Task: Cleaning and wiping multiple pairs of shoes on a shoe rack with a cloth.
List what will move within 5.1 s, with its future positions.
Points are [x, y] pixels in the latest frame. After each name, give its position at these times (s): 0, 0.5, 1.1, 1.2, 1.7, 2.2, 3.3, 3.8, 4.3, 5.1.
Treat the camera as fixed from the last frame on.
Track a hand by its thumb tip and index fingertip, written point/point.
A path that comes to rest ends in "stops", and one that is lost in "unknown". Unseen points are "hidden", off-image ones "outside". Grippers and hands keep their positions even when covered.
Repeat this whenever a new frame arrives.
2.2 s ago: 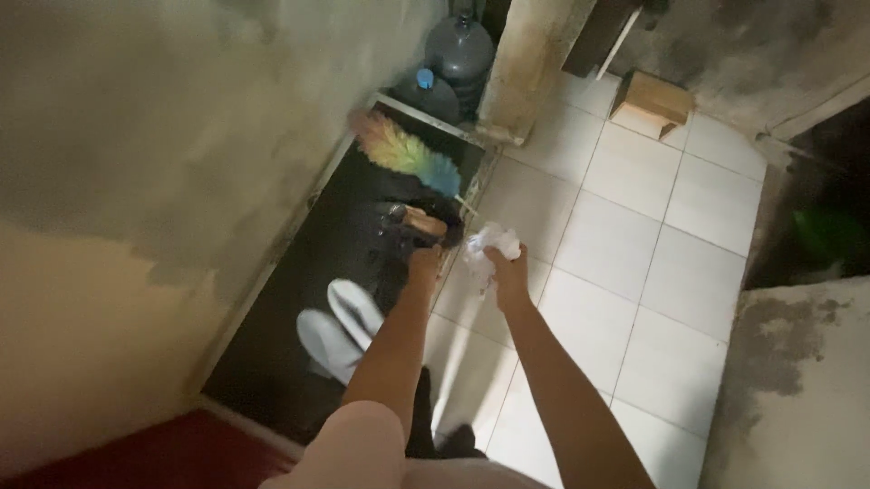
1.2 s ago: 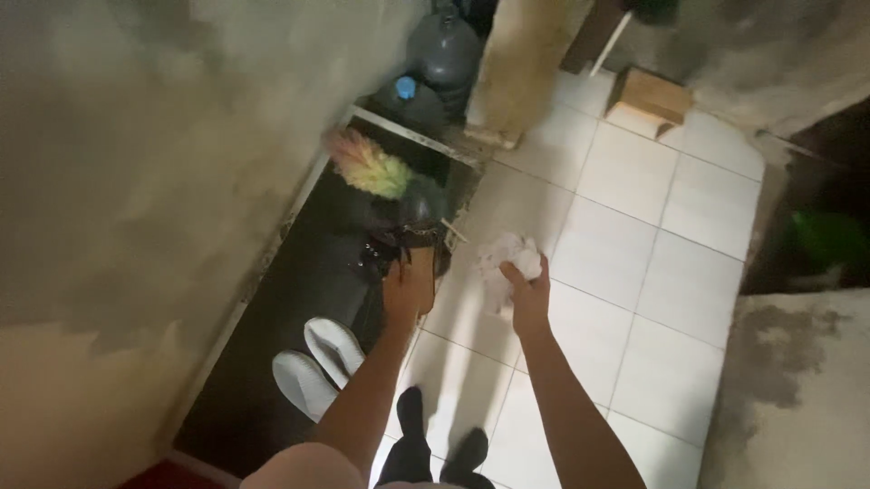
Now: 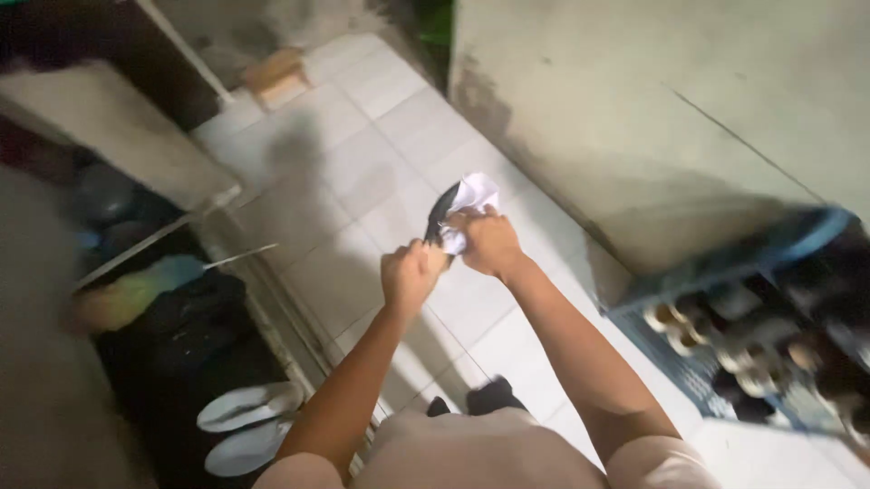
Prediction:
white cloth: [470, 204] [605, 257] [669, 294] [671, 308] [742, 300] [745, 267] [789, 293] [767, 281] [694, 270] [683, 262]
black mule with chain: [440, 228] [584, 238] [686, 263] [675, 260] [701, 276] [667, 278] [707, 289] [672, 272] [623, 270] [603, 265]
left hand: [424, 252]/[422, 257] [556, 256]/[549, 257] [645, 266]/[637, 267] [640, 259]/[631, 260] [685, 266]/[678, 262] [663, 264]/[657, 264] [691, 269]/[682, 262] [684, 263]/[680, 263] [643, 253]/[646, 254] [636, 255]/[643, 253]
right hand: [478, 244]/[455, 220] [586, 276]/[594, 240] [654, 312]/[674, 281] [675, 319]/[688, 291] [733, 304]/[757, 279] [701, 284]/[727, 263] [793, 287]/[814, 274] [768, 282]/[800, 281] [685, 266]/[723, 261] [666, 284]/[690, 261]

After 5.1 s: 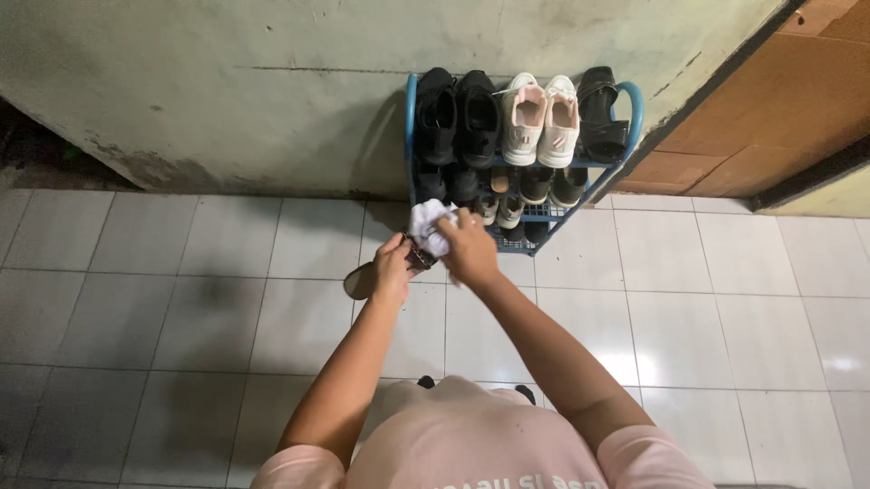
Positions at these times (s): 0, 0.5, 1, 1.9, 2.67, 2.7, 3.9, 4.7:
white cloth: [432, 225] [453, 244] [479, 273] [473, 271] [486, 222] [491, 219] [467, 274] [489, 249]
black mule with chain: [391, 266] [437, 277] [445, 291] [451, 216] [454, 272] [454, 269] [429, 241] [447, 271]
left hand: [407, 238]/[412, 230] [438, 251]/[441, 251] [450, 309]/[451, 300] [444, 245]/[442, 245] [446, 259]/[440, 259] [446, 261]/[440, 259] [420, 244]/[427, 239] [435, 265]/[434, 269]
right hand: [437, 251]/[435, 223] [457, 240]/[464, 209] [467, 263]/[474, 230] [473, 253]/[466, 248] [482, 247]/[481, 220] [486, 243]/[486, 218] [470, 262]/[464, 258] [478, 272]/[491, 246]

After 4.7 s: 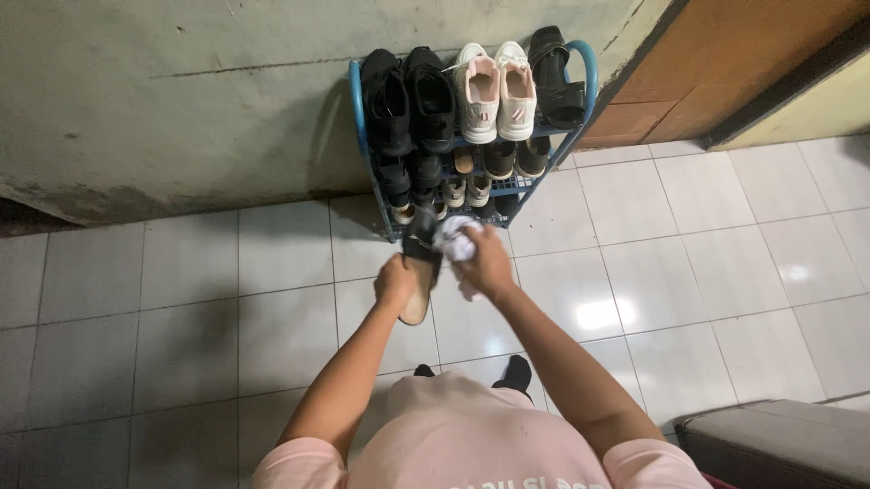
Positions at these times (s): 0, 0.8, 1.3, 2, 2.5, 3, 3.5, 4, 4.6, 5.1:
white cloth: [458, 240] [495, 219] [526, 196] [500, 102] [491, 64] stops
black mule with chain: [420, 264] [417, 252] [460, 248] [487, 232] [507, 259] [532, 254] [544, 238] [550, 219] [555, 205] hidden
black mule with chain: [464, 160] [464, 160] [464, 160] [464, 160] [464, 160] [479, 184] [495, 201] [536, 213] [545, 192] [546, 180]
left hand: [407, 259]/[407, 263] [405, 250]/[403, 255] [454, 261]/[454, 261] [487, 245]/[485, 241] [503, 277]/[505, 275] [479, 193]/[482, 206] [487, 263]/[490, 264] [518, 284]/[518, 289] [532, 238]/[534, 244] [499, 212]/[489, 194]
right hand: [451, 261]/[460, 232] [481, 223]/[497, 204] [521, 200]/[525, 174] [497, 157]/[463, 100] [512, 284]/[527, 251] [545, 279]/[556, 261] [555, 259]/[566, 243] [559, 229]/[564, 207] [553, 208]/[554, 202] [540, 204]/[537, 195]

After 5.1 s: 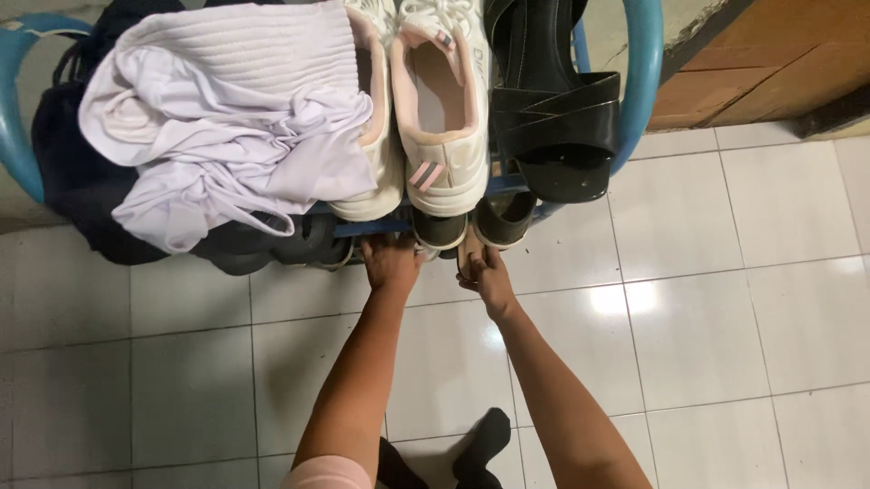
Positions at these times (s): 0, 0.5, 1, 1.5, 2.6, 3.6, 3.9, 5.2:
black mule with chain: hidden hidden hidden hidden hidden [507, 239] [510, 234] [501, 219]
black mule with chain: [470, 253] [474, 235] hidden hidden hidden hidden hidden hidden
dark sneaker with white sole: [439, 230] [439, 230] [439, 230] [439, 230] [382, 232] [395, 221] stops
dark sneaker with white sole: [503, 220] [503, 220] [503, 220] [503, 220] [448, 229] [449, 219] stops
left hand: [422, 254]/[413, 228] [429, 250]/[416, 234] [463, 261]/[469, 236] [465, 261]/[472, 233] [404, 249]/[386, 223] [432, 260]/[440, 231] [458, 261]/[470, 237] [475, 254]/[476, 213]
right hand: [475, 253]/[475, 236] [470, 227]/[466, 237] [486, 220]/[496, 213] [500, 239]/[514, 227] [439, 240]/[440, 216] [509, 249]/[517, 247] [509, 242]/[519, 237] [489, 241]/[501, 226]

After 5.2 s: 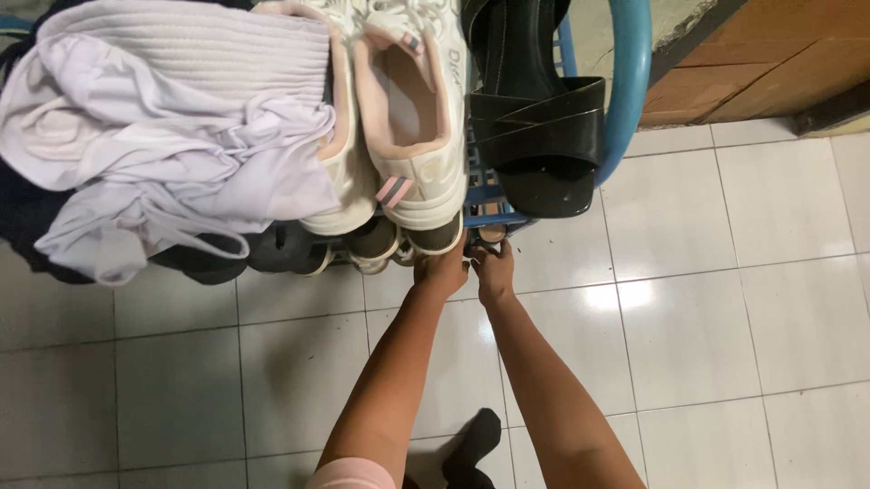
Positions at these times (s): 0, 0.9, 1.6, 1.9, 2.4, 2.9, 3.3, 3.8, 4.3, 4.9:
white cloth: [170, 139] [170, 139] [170, 139] [170, 139] [170, 139] [170, 139] [170, 139] [170, 139] [313, 181] [200, 414]
black mule with chain: [492, 224] [474, 231] [474, 231] [474, 231] [474, 231] [474, 231] [474, 231] [474, 231] [474, 231] hidden
left hand: [463, 262]/[465, 217] [368, 274]/[375, 226] [324, 345]/[322, 301] [282, 355]/[272, 309] [311, 323]/[307, 285] [347, 262]/[332, 226] [313, 260]/[296, 230] [282, 275]/[266, 244] [332, 287]/[276, 219] [211, 389]/[185, 329]
right hand: [478, 246]/[492, 230] [401, 269]/[392, 230] [333, 335]/[345, 289] [293, 338]/[300, 291] [324, 316]/[331, 273] [345, 288]/[352, 252] [334, 285]/[341, 249] [285, 285]/[290, 233] [305, 210]/[312, 97] [250, 294]/[233, 298]

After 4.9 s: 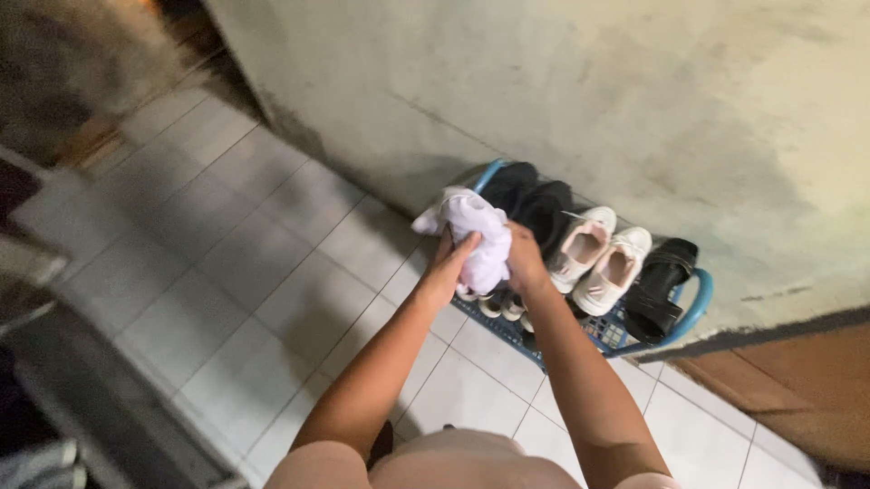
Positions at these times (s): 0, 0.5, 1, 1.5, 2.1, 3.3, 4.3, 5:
white cloth: [473, 238] [352, 268] [172, 334] [135, 333] [134, 334] [165, 283] [286, 283] [438, 312]
light gray slip-on shoe: hidden [50, 418] [50, 418] [50, 418] [61, 401] [38, 323] [173, 331] [337, 306]
left hand: [476, 236]/[462, 222] [309, 271]/[320, 260] [84, 363]/[122, 343] [55, 356]/[52, 358] [135, 383]/[116, 394] [24, 325]/[40, 319] [183, 337]/[207, 321] [299, 369]/[316, 373]
right hand: [495, 225]/[485, 224] [344, 250]/[321, 262] [127, 343]/[121, 328] [60, 322]/[64, 337] [62, 323]/[74, 330] [102, 269]/[107, 281] [240, 291]/[247, 266] [415, 319]/[410, 279]

